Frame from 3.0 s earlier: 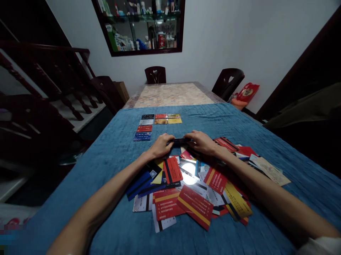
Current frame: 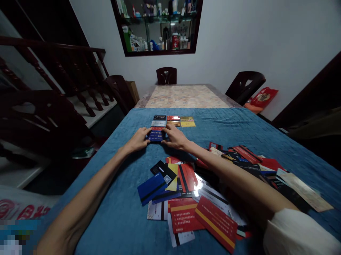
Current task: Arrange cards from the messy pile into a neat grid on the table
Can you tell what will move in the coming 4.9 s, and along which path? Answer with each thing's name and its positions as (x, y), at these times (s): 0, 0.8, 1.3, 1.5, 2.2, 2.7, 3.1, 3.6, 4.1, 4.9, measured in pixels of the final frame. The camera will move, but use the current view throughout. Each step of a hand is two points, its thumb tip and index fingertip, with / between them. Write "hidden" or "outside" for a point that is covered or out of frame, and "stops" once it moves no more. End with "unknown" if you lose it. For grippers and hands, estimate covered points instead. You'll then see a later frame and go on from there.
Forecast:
red card with yellow stripe: (240, 194) (240, 194) (240, 194) (240, 194) (240, 194) (240, 194) (240, 194) (245, 192) (227, 168) (214, 156)
left hand: (149, 141)/(154, 131) (148, 142)/(153, 135) (149, 141)/(153, 137) (149, 141)/(152, 137) (148, 139)/(151, 135) (161, 137)/(164, 135) (185, 144)/(189, 143) (237, 188)/(235, 177) (225, 175)/(223, 163) (212, 165)/(207, 160)
right hand: (162, 142)/(160, 133) (160, 143)/(160, 136) (160, 142)/(161, 137) (160, 142)/(161, 137) (164, 141)/(163, 134) (192, 138)/(188, 136) (221, 144)/(217, 145) (229, 152)/(226, 154) (225, 155)/(221, 156) (217, 158)/(208, 153)

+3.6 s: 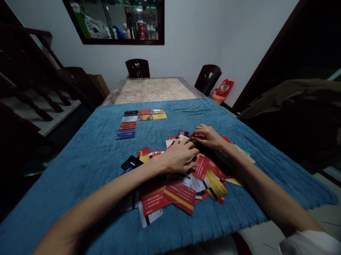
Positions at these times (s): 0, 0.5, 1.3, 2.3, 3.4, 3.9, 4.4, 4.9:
red card with yellow stripe: (200, 167) (189, 152) (179, 144) (175, 139) (174, 138) (175, 136) stops
left hand: (196, 166)/(196, 158) (189, 157)/(188, 148) (179, 152)/(175, 148) (167, 142)/(172, 143) (164, 140)/(173, 139) (168, 139)/(174, 138) (173, 137)/(176, 134) (171, 134)/(173, 136)
right hand: (191, 138)/(189, 140) (189, 141)/(187, 142) (183, 145)/(176, 142) (183, 140)/(179, 140) (182, 139)/(179, 141) (184, 137)/(181, 138) (183, 132)/(180, 131) (177, 135)/(176, 135)

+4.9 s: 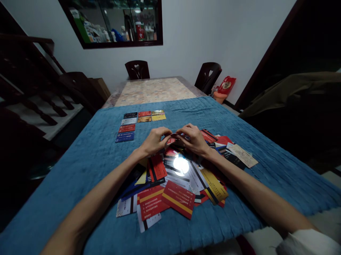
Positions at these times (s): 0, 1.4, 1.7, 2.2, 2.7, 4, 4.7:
red card with yellow stripe: (174, 136) (167, 134) (164, 132) (160, 127) (156, 125) (144, 112) (143, 115)
left hand: (170, 136)/(172, 138) (157, 136)/(162, 133) (156, 134)/(160, 131) (155, 133)/(157, 124) (150, 132)/(154, 120) (138, 118)/(140, 116) (138, 119)/(140, 118)
right hand: (176, 136)/(175, 136) (171, 140)/(170, 129) (170, 137)/(168, 126) (170, 132)/(166, 122) (164, 131)/(161, 121) (150, 116)/(149, 114) (150, 116)/(149, 115)

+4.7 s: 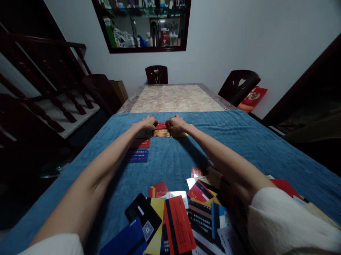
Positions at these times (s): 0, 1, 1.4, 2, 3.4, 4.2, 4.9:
light blue card: (221, 216) (221, 216) (221, 216) (221, 216) (211, 200) (210, 190) (210, 188)
left hand: (154, 129)/(156, 128) (152, 128)/(157, 128) (159, 132)/(162, 130) (170, 148)/(177, 146) (210, 189)/(203, 173) (218, 206)/(202, 183) (211, 201)/(201, 186)
right hand: (168, 127)/(166, 126) (170, 126)/(166, 123) (176, 128)/(173, 127) (193, 142)/(191, 143) (224, 195)/(211, 192) (218, 192)/(208, 182) (217, 192)/(208, 183)

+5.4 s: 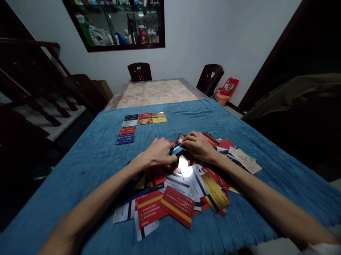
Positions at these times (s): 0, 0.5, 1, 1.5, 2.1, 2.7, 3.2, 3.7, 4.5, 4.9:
light blue card: (177, 149) (176, 146) (177, 145) (176, 141) (180, 138) (178, 141) (177, 144) (176, 142) (174, 139) (174, 139)
left hand: (174, 156)/(171, 155) (163, 148)/(168, 151) (163, 147)/(168, 150) (163, 146)/(166, 150) (170, 139)/(176, 138) (169, 141)/(173, 142) (165, 144)/(168, 145) (166, 143)/(169, 143) (165, 140)/(168, 138) (164, 140)/(168, 135)
right hand: (183, 147)/(179, 147) (184, 143)/(180, 143) (186, 143)/(180, 139) (185, 140)/(183, 141) (185, 134)/(181, 133) (181, 139)/(177, 137) (187, 144)/(180, 141) (184, 141)/(179, 136) (182, 144)/(177, 134) (183, 142)/(178, 134)

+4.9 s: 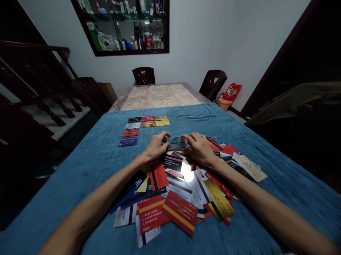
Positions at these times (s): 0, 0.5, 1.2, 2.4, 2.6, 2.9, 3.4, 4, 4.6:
light blue card: (177, 142) (177, 141) (177, 140) (174, 123) (174, 119) (174, 116) stops
left hand: (167, 143)/(171, 139) (167, 144)/(171, 138) (172, 146)/(173, 137) (170, 128)/(170, 123) (170, 124)/(170, 120) (171, 121)/(171, 116) stops
right hand: (186, 146)/(181, 137) (187, 145)/(182, 137) (185, 146)/(182, 137) (183, 127)/(178, 122) (182, 123)/(178, 119) (181, 119)/(179, 117) (180, 119)/(180, 117) (179, 118)/(178, 117) (180, 119)/(177, 115)

